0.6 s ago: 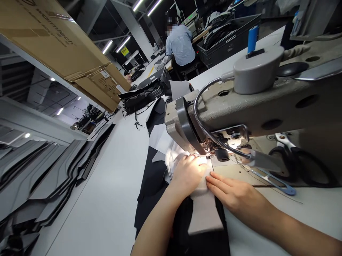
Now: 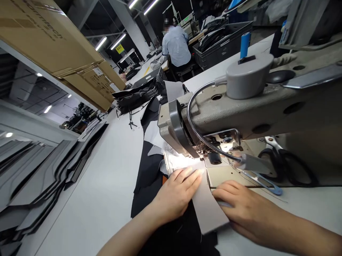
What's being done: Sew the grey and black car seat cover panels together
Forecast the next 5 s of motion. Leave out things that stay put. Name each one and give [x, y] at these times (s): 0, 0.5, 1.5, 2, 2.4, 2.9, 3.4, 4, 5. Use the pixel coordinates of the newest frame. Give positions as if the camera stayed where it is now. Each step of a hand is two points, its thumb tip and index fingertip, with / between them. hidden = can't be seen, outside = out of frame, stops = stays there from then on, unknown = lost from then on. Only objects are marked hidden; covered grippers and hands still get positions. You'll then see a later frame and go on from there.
grey and black car seat cover: [170, 181] [171, 183] [167, 173] [167, 166] [164, 163] [163, 155] [163, 156] [162, 152] [161, 139]
left hand: [190, 195]/[202, 179] [192, 180]/[195, 172] [204, 187]/[207, 177] [198, 183]/[205, 173] [198, 188]/[208, 177] [200, 176]/[206, 172] [194, 179]/[202, 169] [198, 182]/[203, 176] [197, 161]/[199, 159]
right hand: [225, 212]/[217, 215] [223, 206]/[209, 194] [213, 211]/[196, 202] [207, 209]/[196, 202] [212, 209]/[198, 200] [214, 195]/[199, 188] [215, 197]/[200, 189] [203, 219]/[191, 206] [190, 207]/[187, 182]

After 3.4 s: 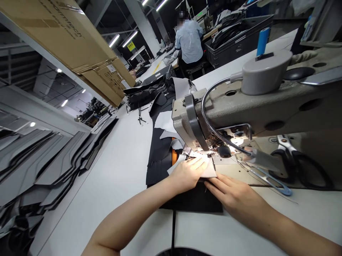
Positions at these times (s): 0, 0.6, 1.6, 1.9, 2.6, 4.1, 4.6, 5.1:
grey and black car seat cover: [171, 149] [170, 146] [170, 134] [169, 132] [174, 130] [128, 197] [136, 209] [143, 206]
left hand: [200, 173]/[208, 164] [204, 176]/[209, 171] [204, 157]/[206, 155] [205, 157]/[206, 156] [203, 135]/[199, 137] [162, 222]/[175, 190] [189, 186]/[196, 181] [202, 165]/[202, 155]
right hand: [220, 191]/[206, 183] [207, 210]/[196, 197] [195, 198]/[193, 176] [196, 198]/[194, 176] [202, 203]/[191, 199] [201, 245]/[171, 235] [195, 201]/[183, 191] [213, 195]/[197, 187]

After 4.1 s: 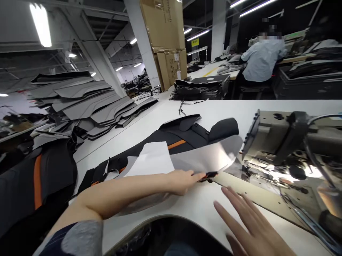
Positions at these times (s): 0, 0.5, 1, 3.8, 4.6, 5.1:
grey and black car seat cover: [166, 158] [171, 169] [173, 171] [174, 180] [186, 168] [179, 173]
left hand: [187, 190]/[205, 175] [223, 178]/[230, 179] [240, 171]/[242, 164] [250, 215]/[259, 202] [230, 180]/[244, 170] [241, 200]/[245, 183]
right hand: [231, 218]/[213, 196] [221, 192]/[211, 180] [244, 197]/[228, 184] unknown

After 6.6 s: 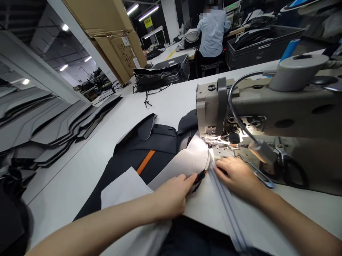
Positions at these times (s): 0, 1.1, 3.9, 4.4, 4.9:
grey and black car seat cover: [150, 178] [156, 171] [114, 161] [158, 161] [156, 154]
white striped fabric strip: [227, 206] [222, 201] [213, 171] stops
left hand: [183, 203]/[199, 177] [207, 173]/[211, 161] unknown
right hand: [214, 167]/[222, 175] [215, 160]/[216, 159] [178, 145]/[166, 146] [197, 163]/[186, 163] unknown

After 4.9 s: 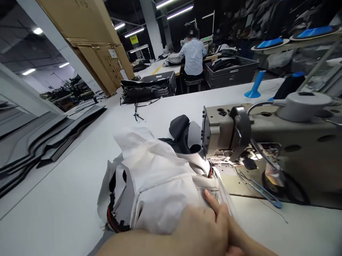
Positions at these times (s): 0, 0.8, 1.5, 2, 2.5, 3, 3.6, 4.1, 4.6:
grey and black car seat cover: [160, 181] [154, 190] [160, 186] [162, 184] [164, 185] [167, 185] [166, 187] [167, 183] [165, 187]
white striped fabric strip: [224, 192] [237, 226] [230, 216] [230, 216] [227, 217] [230, 218] [231, 220] [237, 227] [230, 227]
left hand: [221, 232]/[210, 191] [212, 219]/[217, 183] [213, 204]/[215, 175] [218, 200]/[215, 172] [213, 207]/[215, 176] [219, 203]/[214, 174] [216, 204]/[217, 182] [217, 210]/[211, 185] [216, 197]/[224, 199]

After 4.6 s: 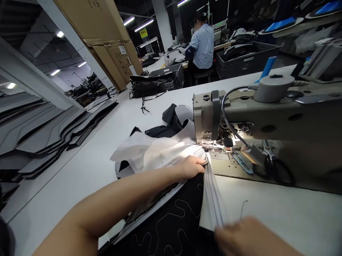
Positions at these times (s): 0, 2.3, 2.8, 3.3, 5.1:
grey and black car seat cover: [160, 164] hidden [171, 166] [175, 166] [171, 158]
white striped fabric strip: [214, 199] [217, 197] [215, 199] [217, 195] [217, 192]
blue-handled thread snips: [243, 164] [243, 164] [243, 164] hidden [231, 158]
right hand: [224, 237]/[226, 244] [221, 163]/[215, 163] [212, 163]/[205, 159] [210, 158]/[211, 160] [235, 166]/[232, 158]

